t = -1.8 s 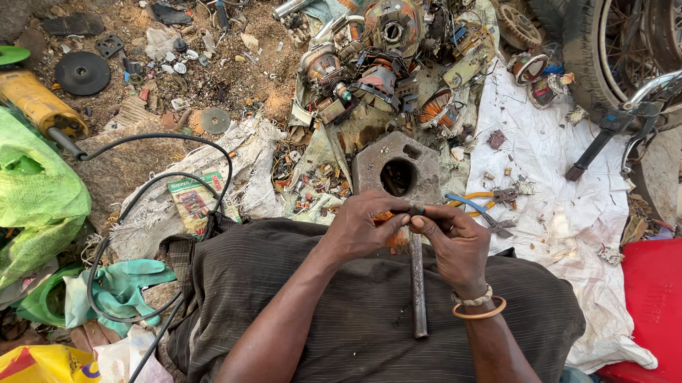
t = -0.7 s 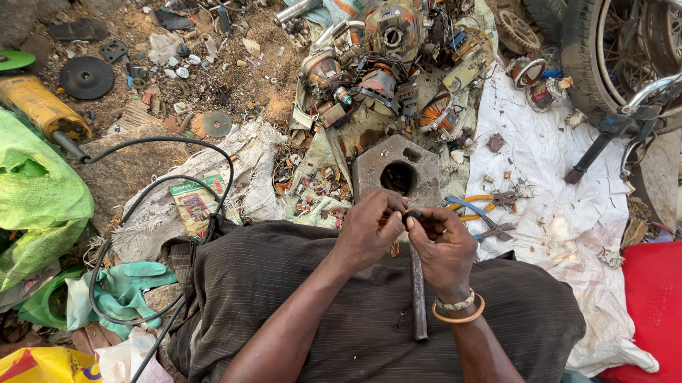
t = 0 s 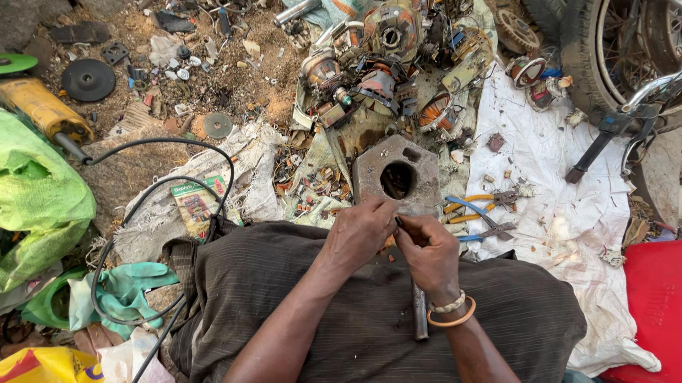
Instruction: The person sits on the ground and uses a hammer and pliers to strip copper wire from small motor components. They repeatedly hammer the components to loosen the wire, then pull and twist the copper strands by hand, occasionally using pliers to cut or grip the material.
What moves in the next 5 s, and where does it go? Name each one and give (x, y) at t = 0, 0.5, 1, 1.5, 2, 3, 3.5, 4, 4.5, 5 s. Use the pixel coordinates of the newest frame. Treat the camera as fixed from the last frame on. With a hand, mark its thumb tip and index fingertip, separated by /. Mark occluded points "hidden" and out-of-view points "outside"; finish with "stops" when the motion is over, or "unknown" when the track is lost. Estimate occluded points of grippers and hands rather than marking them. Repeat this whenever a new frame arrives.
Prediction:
bundle of copper wire: (392, 236) (355, 192) (335, 169) (353, 204) (418, 224) (427, 247) (428, 254) (431, 249) (425, 259) (418, 249)
dark ferrite core piece: (399, 221) (419, 213) (473, 174) hidden hidden hidden hidden hidden hidden hidden
dark ferrite core piece: hidden hidden hidden hidden hidden (442, 234) (443, 229) (447, 232) (433, 240) (414, 231)
left hand: (398, 216)/(396, 202) (337, 167)/(343, 162) (329, 155)/(333, 149) (352, 181)/(357, 174) (354, 190)/(359, 178) (434, 239)/(429, 233) (435, 249)/(432, 226) (426, 240)/(434, 226) (427, 248)/(427, 236) (412, 231)/(412, 224)
right hand: (401, 231)/(403, 219) (427, 214)/(429, 203) (443, 182)/(449, 160) (362, 230)/(394, 174) (421, 236)/(416, 222) (438, 248)/(441, 224) (439, 242)/(439, 226) (444, 240)/(446, 222) (431, 246)/(436, 229) (430, 245)/(436, 237)

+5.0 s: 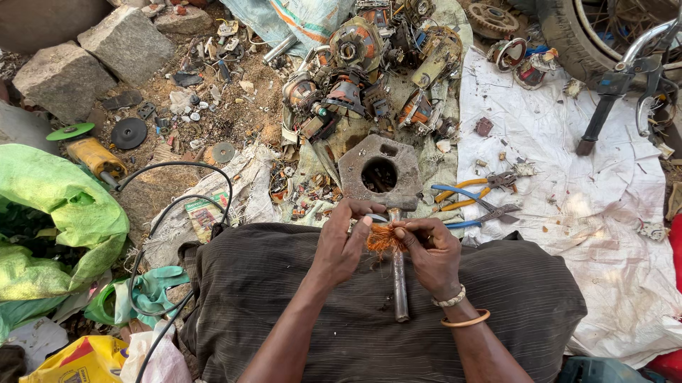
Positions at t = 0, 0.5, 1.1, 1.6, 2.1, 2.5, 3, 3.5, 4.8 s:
bundle of copper wire: (385, 236) (392, 233) (373, 228) (374, 216) (386, 218) (378, 236) (386, 241) (389, 248) (382, 252)
left hand: (369, 218)/(374, 213) (108, 261)/(55, 271) (359, 253)/(351, 220) (344, 218)/(357, 224) (338, 215)/(346, 204) (367, 226)/(369, 235) (373, 231)/(380, 224) (379, 232)/(388, 231) (384, 244)/(379, 223)
right hand: (401, 233)/(406, 225) (413, 220)/(421, 214) (401, 211)/(407, 205) (404, 223)/(404, 201) (419, 216)/(400, 205) (383, 254)/(392, 208) (404, 227)/(393, 216) (402, 230)/(394, 223) (388, 241)/(386, 234)

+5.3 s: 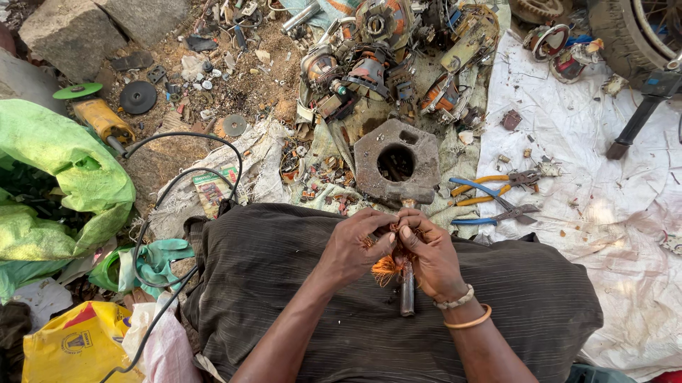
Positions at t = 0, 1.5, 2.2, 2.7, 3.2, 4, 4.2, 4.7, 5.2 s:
bundle of copper wire: (391, 253) (419, 225) (397, 224) (388, 220) (380, 217) (214, 274) outside hidden hidden
left hand: (396, 237)/(396, 218) (419, 271)/(408, 222) (371, 215)/(364, 192) (362, 217)/(347, 184) (368, 215)/(349, 195) (234, 261)/(203, 272) outside (12, 343)/outside (235, 220)/(228, 215)
right hand: (407, 229)/(398, 229) (434, 219)/(439, 184) (441, 219)/(442, 202) (426, 229)/(430, 197) (400, 237)/(405, 216) (387, 266)/(368, 261) (407, 241)/(387, 236) (423, 234)/(411, 223) (577, 223)/(562, 215)

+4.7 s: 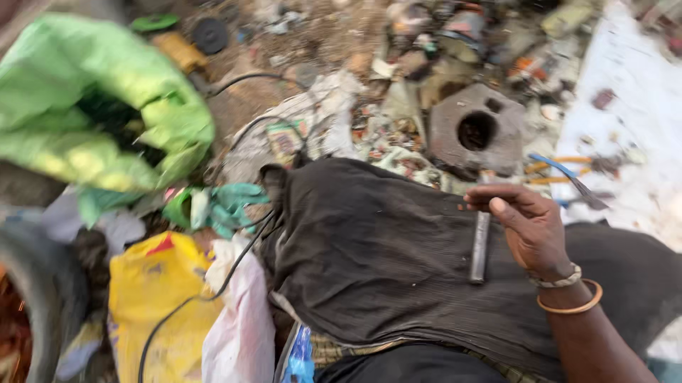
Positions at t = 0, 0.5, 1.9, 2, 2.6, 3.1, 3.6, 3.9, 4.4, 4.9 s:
metal-handled hammer: (483, 226) (483, 226) (483, 226) (483, 226) (483, 226) (483, 226) (483, 226) (483, 226) (483, 226) (494, 206)
small copper coil component: hidden hidden hidden hidden hidden hidden (519, 83) (514, 92) (466, 125) (456, 120)
left hand: (113, 265)/(58, 281) (304, 175)/(292, 171) (387, 106)/(384, 99) (397, 93)/(395, 86) (410, 90)/(409, 90) (398, 87)/(398, 87) (400, 92)/(400, 92) (424, 103)/(422, 96) (465, 152)/(473, 109) (456, 140)/(458, 106)
right hand: (496, 208)/(483, 196) (666, 213)/(649, 203) (531, 85)/(529, 88) (521, 78)/(520, 82) (495, 85)/(502, 92) (508, 85)/(508, 81) (508, 82)/(523, 79) (521, 94)/(532, 84) (483, 133)/(478, 115) (488, 197)/(504, 196)

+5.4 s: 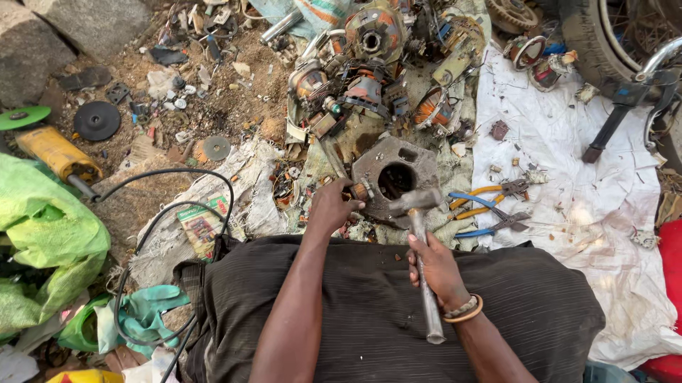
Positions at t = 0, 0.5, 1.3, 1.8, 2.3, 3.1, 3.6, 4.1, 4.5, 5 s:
metal-handled hammer: (424, 261) (394, 230) (466, 202) (411, 255) (414, 306) stops
small copper coil component: (357, 191) (357, 194) (363, 190) (361, 187) (349, 185) (297, 158) (380, 183) (403, 208) (353, 183) (333, 184)
left hand: (366, 206)/(355, 183) (367, 210)/(357, 186) (365, 206)/(355, 179) (365, 205)/(353, 177) (360, 190)/(336, 176) (319, 157)/(320, 154) (364, 169)/(371, 172) (309, 156)/(272, 151) (346, 154)/(361, 164) (312, 158)/(330, 168)
right hand: (413, 235)/(409, 228) (390, 228)/(399, 205) (463, 201)/(460, 196) (416, 237)/(413, 248) (425, 178)/(423, 164) (269, 179)/(262, 138) (378, 192)/(383, 173) (401, 210)/(399, 198) (375, 249)/(389, 234) (409, 248)/(405, 242)

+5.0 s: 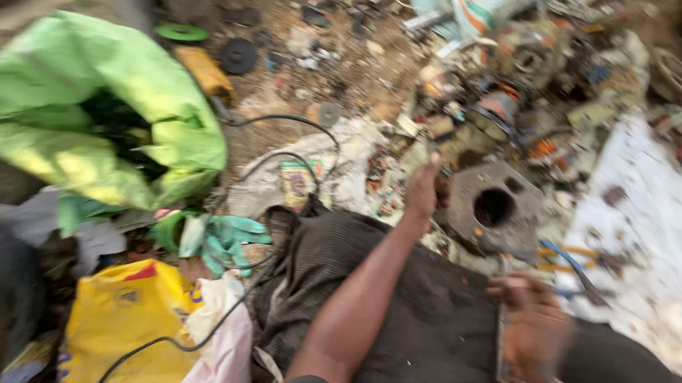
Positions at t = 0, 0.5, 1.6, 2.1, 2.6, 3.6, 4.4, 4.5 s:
small copper coil component: (441, 189) (474, 195) (518, 243) (515, 241) (521, 248) (514, 245) (481, 211) (485, 215)
left hand: (435, 157)/(442, 174) (476, 188)/(474, 189) (526, 230)/(526, 216) (516, 219)/(523, 219) (518, 247)/(531, 225) (521, 223)/(508, 224) (481, 186)/(497, 190) (486, 190)/(500, 191)
right hand: (511, 276)/(507, 270) (497, 240)/(500, 226) (525, 247)/(529, 232) (542, 247)/(525, 232) (553, 246)/(530, 241) (545, 245)/(521, 233) (576, 246)/(587, 251) (566, 250)/(565, 258)

